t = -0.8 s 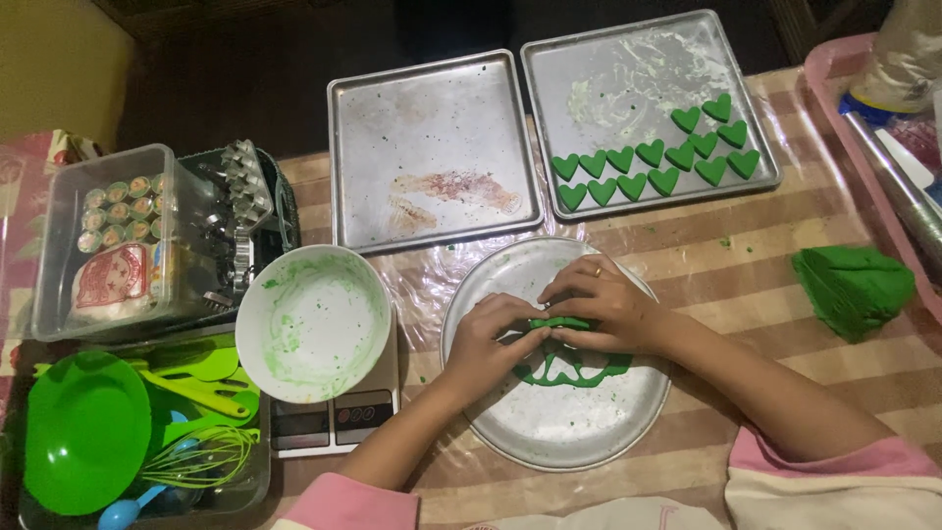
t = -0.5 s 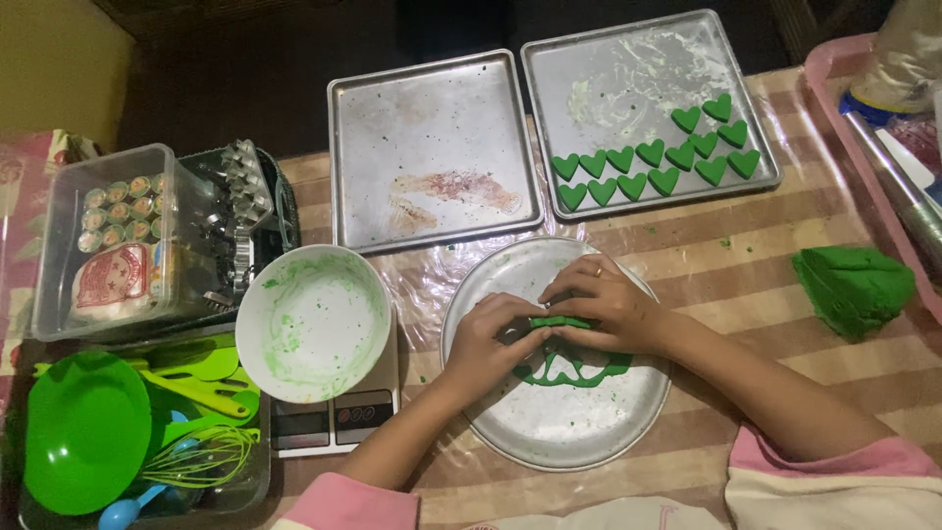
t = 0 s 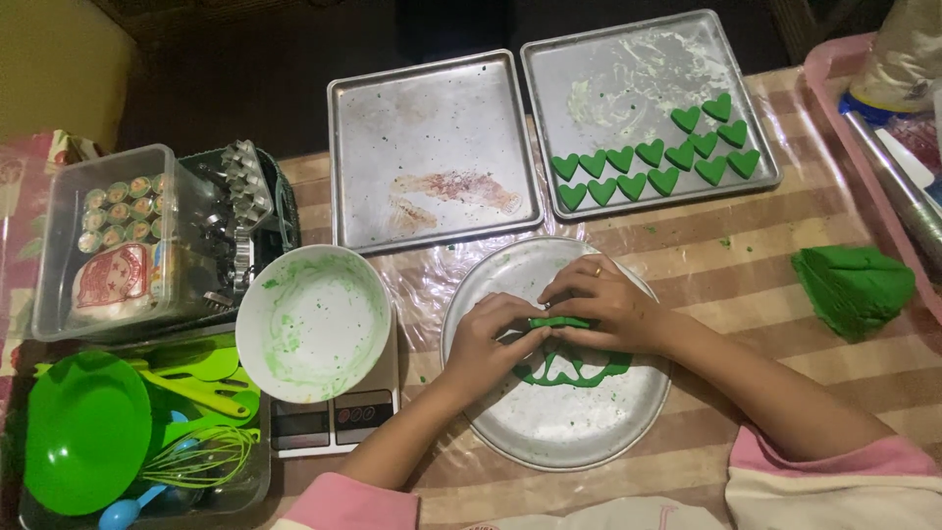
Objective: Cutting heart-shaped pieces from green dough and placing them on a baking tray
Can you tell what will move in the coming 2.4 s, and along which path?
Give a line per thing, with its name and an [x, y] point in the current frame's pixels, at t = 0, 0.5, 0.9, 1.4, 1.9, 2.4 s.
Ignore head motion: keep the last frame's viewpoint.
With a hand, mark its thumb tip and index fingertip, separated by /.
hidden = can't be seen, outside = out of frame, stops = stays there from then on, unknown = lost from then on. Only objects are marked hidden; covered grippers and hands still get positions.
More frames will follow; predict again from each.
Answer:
green dough heart: [568, 322] [567, 321] [568, 323] [596, 221] [662, 111] [652, 127]
right hand: [552, 331]/[548, 319] [550, 332]/[547, 319] [553, 330]/[547, 318] [585, 245]/[585, 228] [669, 107]/[675, 94] [657, 117]/[668, 111]

